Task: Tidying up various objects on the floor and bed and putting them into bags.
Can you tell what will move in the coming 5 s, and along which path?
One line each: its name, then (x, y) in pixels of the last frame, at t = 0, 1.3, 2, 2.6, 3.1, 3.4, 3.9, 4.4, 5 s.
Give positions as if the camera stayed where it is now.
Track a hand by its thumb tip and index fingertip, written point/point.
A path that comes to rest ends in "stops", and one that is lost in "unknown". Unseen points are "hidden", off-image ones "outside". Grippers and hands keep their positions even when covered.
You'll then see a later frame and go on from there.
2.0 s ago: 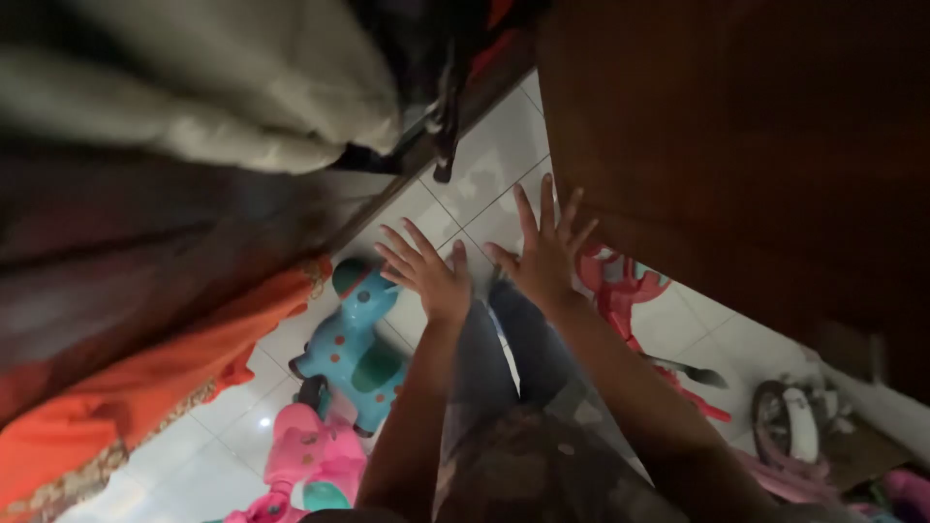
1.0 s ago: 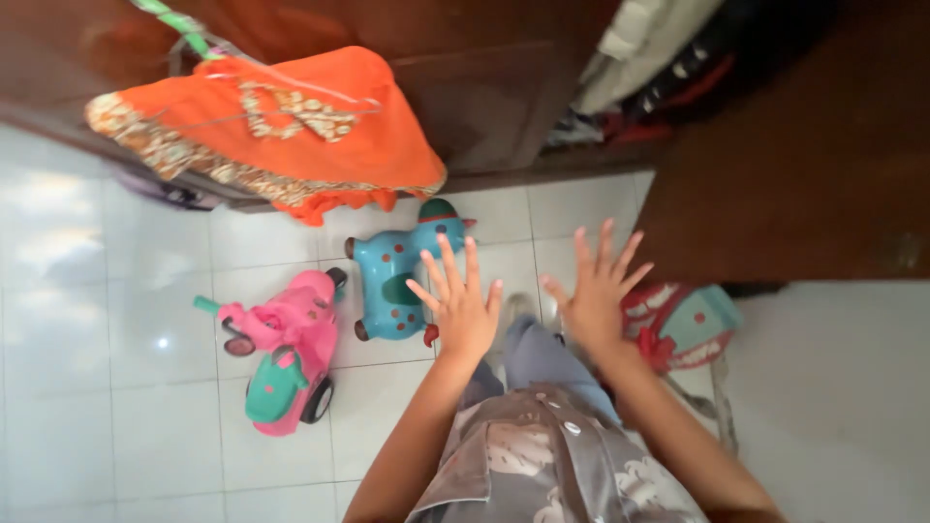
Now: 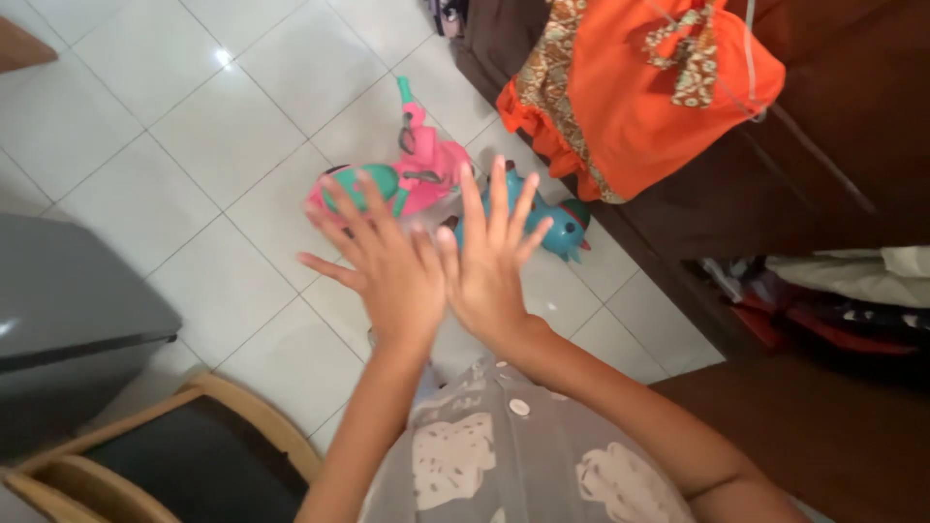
left hand: (423, 230)/(359, 178) (312, 236)/(266, 181) (399, 242)/(373, 184) (681, 293)/(701, 247) (660, 285)/(656, 281) (664, 265)/(661, 269) (674, 263)/(673, 252) (679, 258)/(676, 246) (688, 280)/(702, 250)
right hand: (436, 234)/(467, 173) (366, 218)/(398, 165) (484, 234)/(535, 197) (768, 327)/(808, 335) (739, 316)/(727, 320) (715, 277)/(723, 295) (716, 252)/(717, 255) (670, 224)/(673, 224) (706, 278)/(721, 292)

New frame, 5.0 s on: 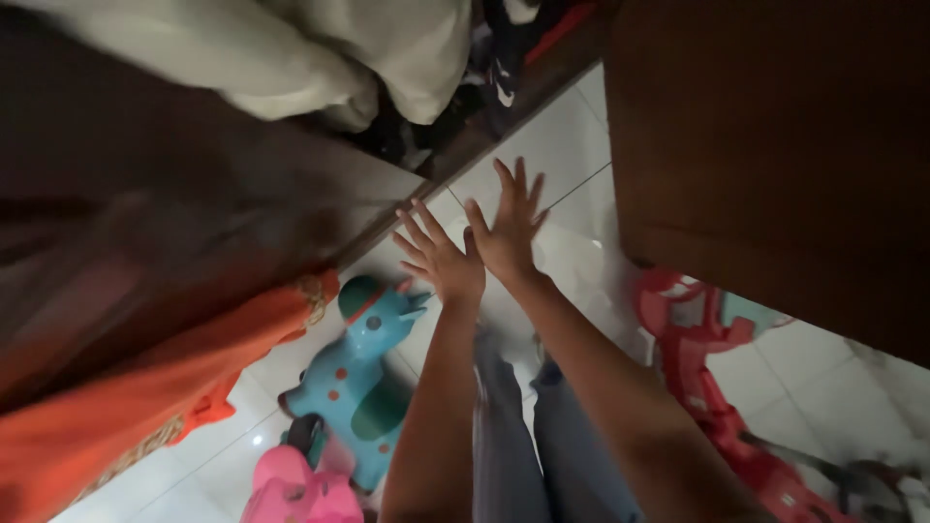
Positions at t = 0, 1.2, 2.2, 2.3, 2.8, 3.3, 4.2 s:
left hand: (470, 229)/(414, 201) outside outside outside outside outside outside

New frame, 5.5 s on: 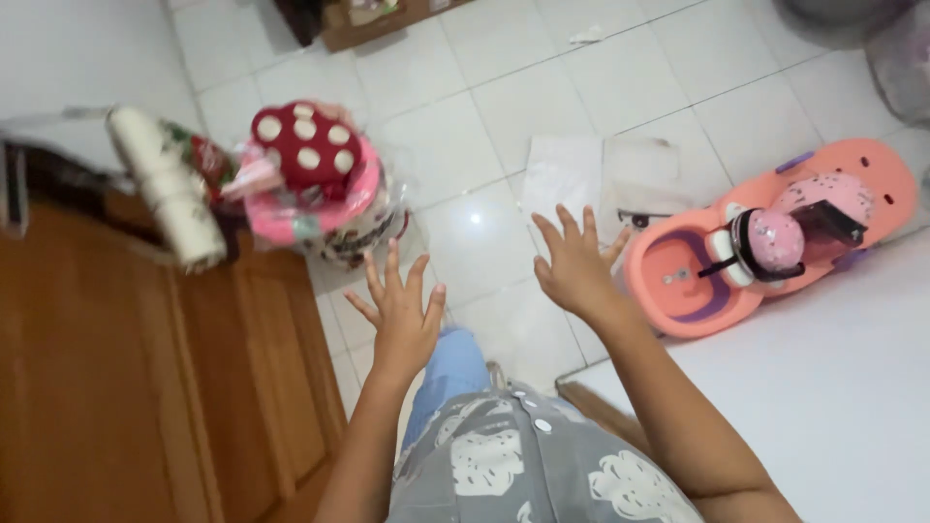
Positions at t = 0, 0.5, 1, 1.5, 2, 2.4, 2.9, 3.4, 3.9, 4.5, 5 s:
left hand: (442, 289)/(427, 259) (452, 17)/outside outside outside outside outside outside outside outside outside outside
right hand: (539, 262)/(539, 218) outside outside outside outside outside outside outside outside outside outside

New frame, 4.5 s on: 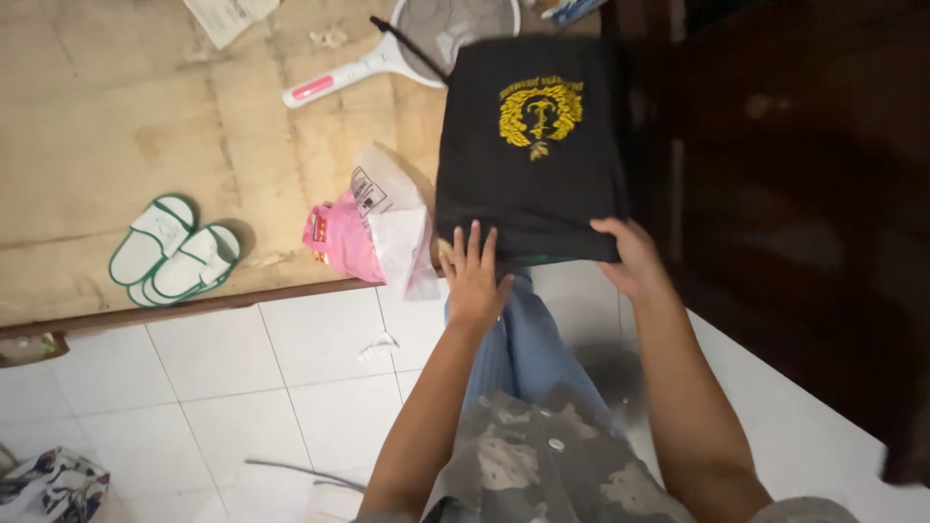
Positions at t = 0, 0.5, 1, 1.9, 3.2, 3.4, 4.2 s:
black drawstring bag with yellow emblem: (530, 148) (546, 189) (518, 182) (494, 216) (346, 410) (291, 462) outside
left hand: (509, 280)/(492, 233) (486, 210)/(482, 191) (500, 160)/(489, 141) (495, 323)/(481, 308) outside outside outside
right hand: (598, 223)/(594, 206) (622, 204)/(658, 157) (561, 286)/(541, 273) (611, 296)/(622, 258) outside outside outside

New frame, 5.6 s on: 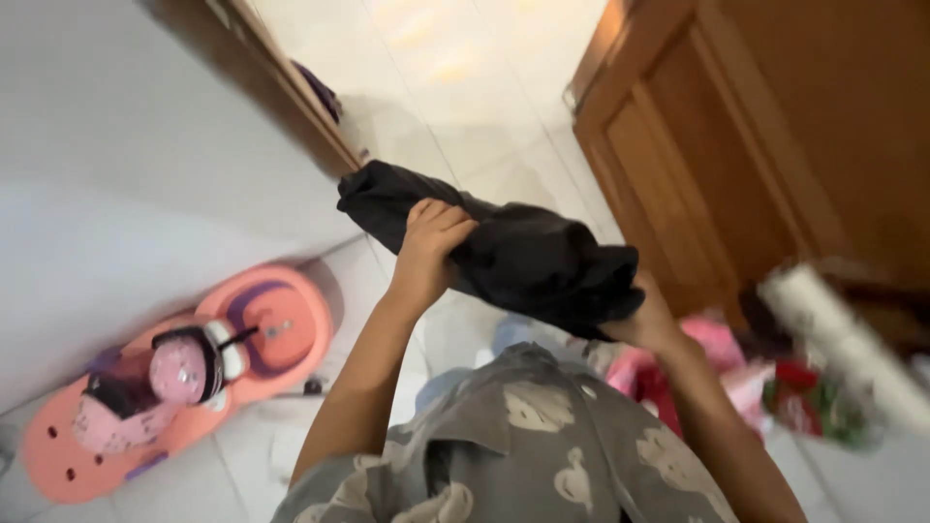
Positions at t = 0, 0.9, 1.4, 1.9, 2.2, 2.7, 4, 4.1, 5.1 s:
black drawstring bag with yellow emblem: (501, 251) outside outside outside outside outside outside outside outside
left hand: (456, 245)/(477, 227) outside outside outside outside outside outside outside outside
right hand: (591, 322)/(592, 282) outside outside outside outside outside outside outside outside

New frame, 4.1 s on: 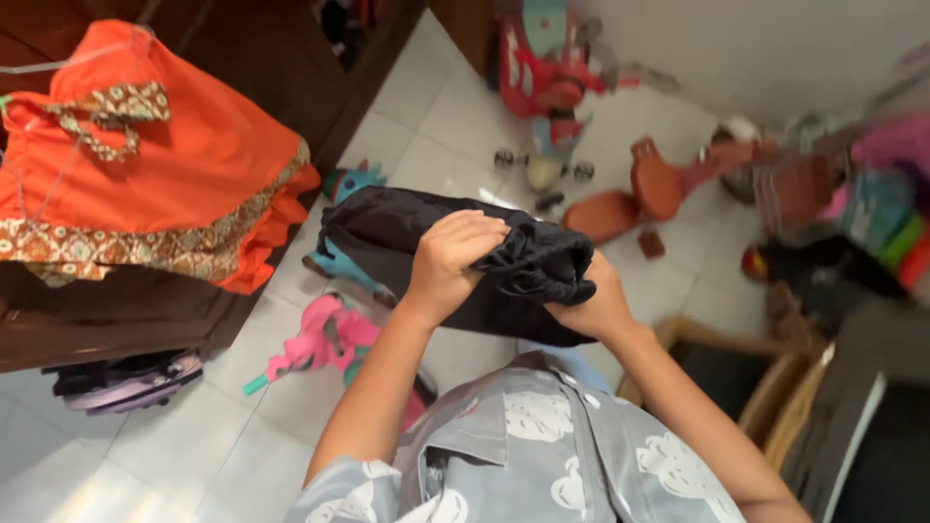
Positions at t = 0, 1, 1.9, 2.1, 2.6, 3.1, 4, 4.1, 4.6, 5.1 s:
black drawstring bag with yellow emblem: (487, 269) outside outside outside hidden hidden hidden hidden hidden hidden
left hand: (489, 252)/(499, 235) outside outside outside outside outside outside outside outside outside
right hand: (538, 288)/(545, 255) outside outside outside outside outside outside outside outside outside

